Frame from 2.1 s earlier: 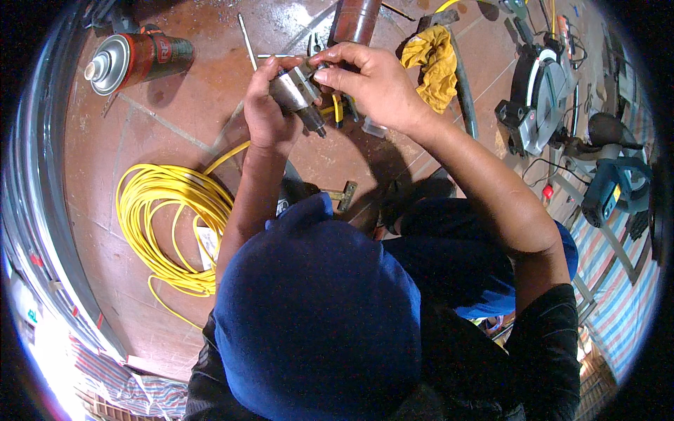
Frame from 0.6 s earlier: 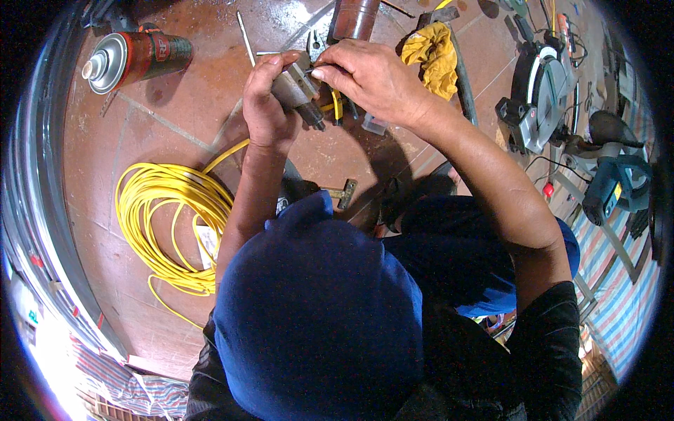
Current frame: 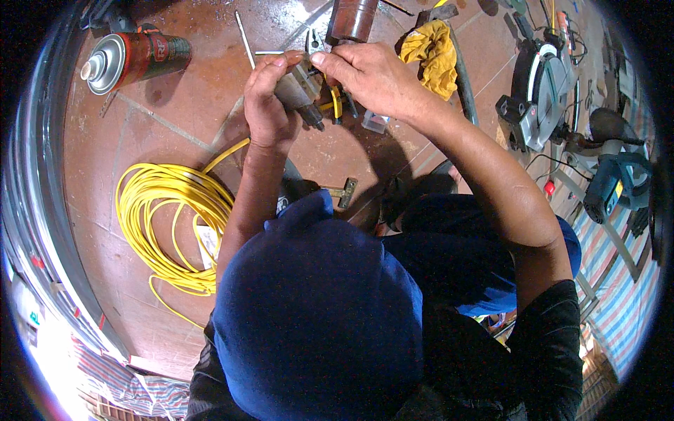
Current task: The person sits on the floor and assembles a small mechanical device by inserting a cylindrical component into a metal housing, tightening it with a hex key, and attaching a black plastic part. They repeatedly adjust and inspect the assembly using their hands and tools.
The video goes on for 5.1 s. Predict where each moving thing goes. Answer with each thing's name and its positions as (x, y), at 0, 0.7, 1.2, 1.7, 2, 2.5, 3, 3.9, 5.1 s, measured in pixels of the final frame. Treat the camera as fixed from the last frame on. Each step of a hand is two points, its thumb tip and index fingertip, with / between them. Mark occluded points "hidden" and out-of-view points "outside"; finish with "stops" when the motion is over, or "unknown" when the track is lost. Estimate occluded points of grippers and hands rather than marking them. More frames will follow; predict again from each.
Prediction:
square metal housing with shaft: (298, 87) (295, 89) (295, 85) (301, 88) (305, 92) (300, 83) (301, 87) (309, 96) (288, 94)
left hand: (275, 62)/(297, 56) (269, 66)/(291, 58) (268, 60)/(291, 54) (276, 67)/(295, 61) (279, 69)/(298, 65) (266, 60)/(303, 52) (258, 64)/(295, 59) (286, 70)/(309, 66) (260, 66)/(286, 62)
right hand: (314, 62)/(335, 77) (315, 77)/(317, 66) (312, 64)/(333, 72) (316, 62)/(338, 68) (320, 65)/(337, 72) (338, 23)/(325, 63) (345, 13)/(348, 58) (320, 75)/(339, 82) (342, 34)/(335, 55)

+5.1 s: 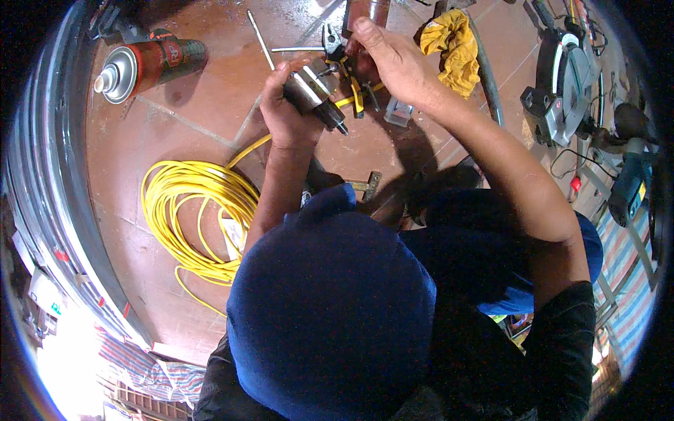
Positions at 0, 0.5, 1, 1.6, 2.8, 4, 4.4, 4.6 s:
square metal housing with shaft: (306, 89) (322, 88) (329, 93) (331, 98) (325, 90) (267, 87) (272, 82) (250, 91)
yellow-handled pliers: (345, 72) (345, 72) (345, 72) (345, 72) (345, 72) (338, 55) (333, 40) (350, 68)
left hand: (276, 64)/(303, 58) (289, 62)/(322, 59) (309, 67)/(330, 66) (325, 73)/(320, 69) (294, 69)/(318, 64) (241, 75)/(261, 69) (228, 74)/(269, 59) (212, 87)/(242, 71)
right hand: (355, 28)/(352, 48) (336, 87)/(342, 65) (341, 72)/(357, 79) (345, 79)/(345, 76) (332, 71)/(346, 65) (333, 77)/(357, 66) (339, 70)/(354, 60) (367, 81)/(373, 66)

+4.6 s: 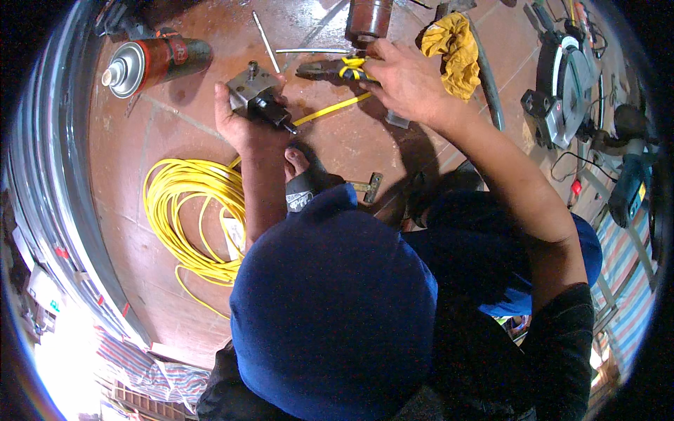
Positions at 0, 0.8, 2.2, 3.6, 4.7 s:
square metal housing with shaft: (254, 91) (251, 97) (260, 96) (274, 93) (287, 114)
yellow-handled pliers: (353, 69) (337, 77) (342, 79) stops
long steel rod: (313, 51) (313, 51) (305, 54) (325, 79) (315, 104)
left hand: (217, 86)/(246, 71) (210, 97)/(248, 80) (219, 92)/(244, 79) (280, 91)/(273, 83) (316, 130)/(280, 90)
right hand: (369, 82)/(375, 68) (351, 83)/(353, 70) (316, 52)/(319, 39) (338, 81)/(366, 72) (324, 113)/(329, 99)

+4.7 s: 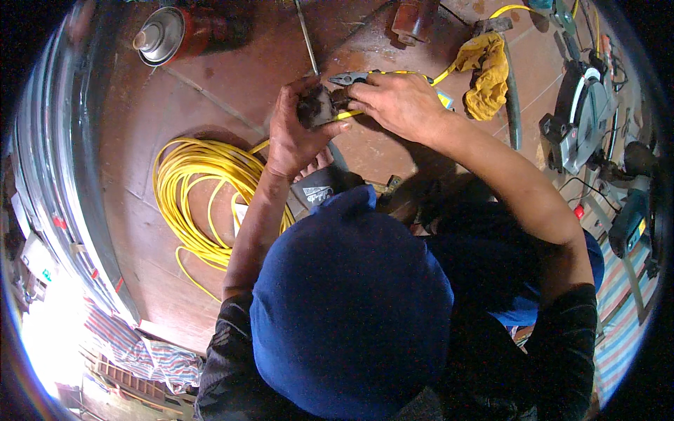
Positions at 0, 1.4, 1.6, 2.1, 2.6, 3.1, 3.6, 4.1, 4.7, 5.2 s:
square metal housing with shaft: (316, 106) (325, 115) (325, 113) (328, 115) (324, 105) (309, 91) (294, 52) (277, 84) (325, 90) (353, 51)
long steel rod: (345, 100) (348, 107) (348, 107) (348, 111) (349, 100) hidden hidden hidden hidden (424, 139)
left hand: (344, 127)/(312, 81) (320, 133)/(322, 104) (325, 131)/(318, 103) (322, 134)/(318, 107) (320, 125)/(310, 101) (302, 116)/(291, 95) (308, 78)/(289, 80) (292, 86)/(284, 80) (320, 103)/(317, 93) (328, 88)/(311, 61)
right hand: (355, 110)/(361, 97) (359, 118)/(358, 105) (359, 116)/(360, 104) (361, 117)/(362, 105) (361, 109)/(362, 98) (330, 110)/(333, 110) (328, 67)/(350, 67) (307, 96)/(317, 75) (311, 133)/(337, 61) (348, 42)/(352, 81)

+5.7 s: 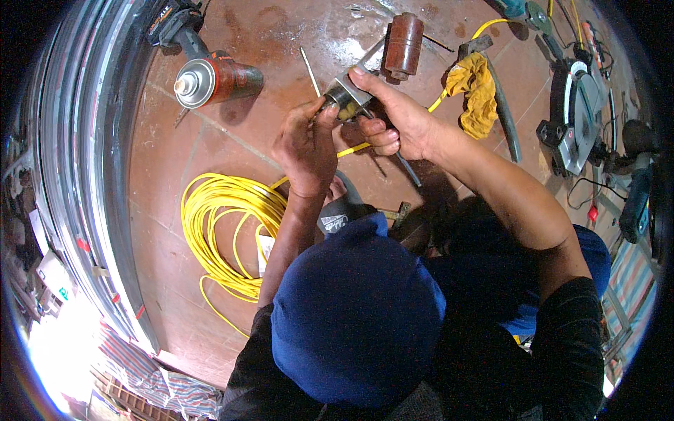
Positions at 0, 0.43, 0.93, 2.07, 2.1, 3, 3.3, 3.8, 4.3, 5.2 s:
square metal housing with shaft: (350, 95) (348, 97) (349, 98) (347, 103) (347, 103) (338, 98) (341, 101) (340, 111) (338, 105) (331, 116)
left hand: (329, 108)/(322, 103) (332, 109)/(322, 107) (331, 110)/(324, 114) (331, 112)/(321, 114) (328, 113)/(319, 115) (311, 116)/(324, 103) (319, 121)/(330, 108) (344, 130)/(344, 121) (350, 128)/(344, 118) (346, 131)/(338, 120)
right hand: (357, 72)/(362, 120) (357, 72)/(354, 123) (358, 73)/(367, 125) (352, 82)/(355, 127) (351, 83)/(354, 127) (319, 130)/(357, 91) (323, 118)/(352, 94) (327, 132)/(361, 105) (328, 126)/(362, 99) (329, 148)/(349, 103)

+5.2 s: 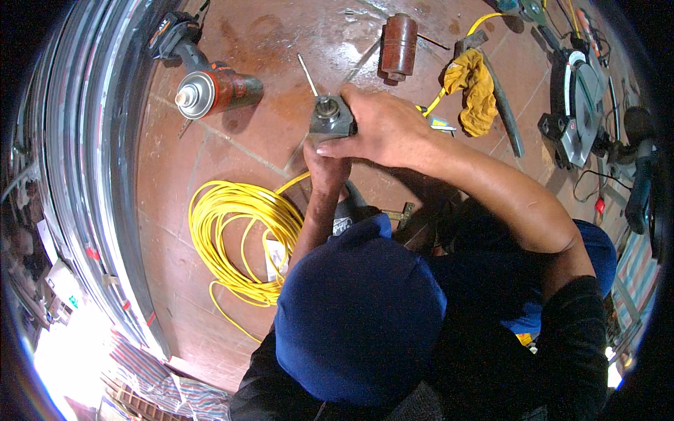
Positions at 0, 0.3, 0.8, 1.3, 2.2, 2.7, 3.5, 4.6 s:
square metal housing with shaft: (331, 120) (339, 114) (344, 98) (340, 99) (334, 109) (333, 104) (336, 104) (433, 88)
long steel rod: hidden hidden (415, 155) (397, 162) (380, 168) (378, 168) (331, 175) (409, 175)
black plastic cap: hidden hidden hidden hidden hidden hidden outside (509, 69)
left hand: (346, 134)/(339, 124) (350, 137)/(338, 131) (343, 122)/(318, 106) (292, 100)/(337, 87) (293, 119)/(332, 99) (300, 121)/(332, 100) (297, 95)/(334, 90) (424, 58)/(439, 69)
right hand: (329, 152)/(346, 107) (326, 118)/(347, 115) (353, 73)/(370, 123) (358, 74)/(366, 123) (359, 89)/(349, 125) (360, 89)/(357, 121) outside (517, 91)/(500, 49)

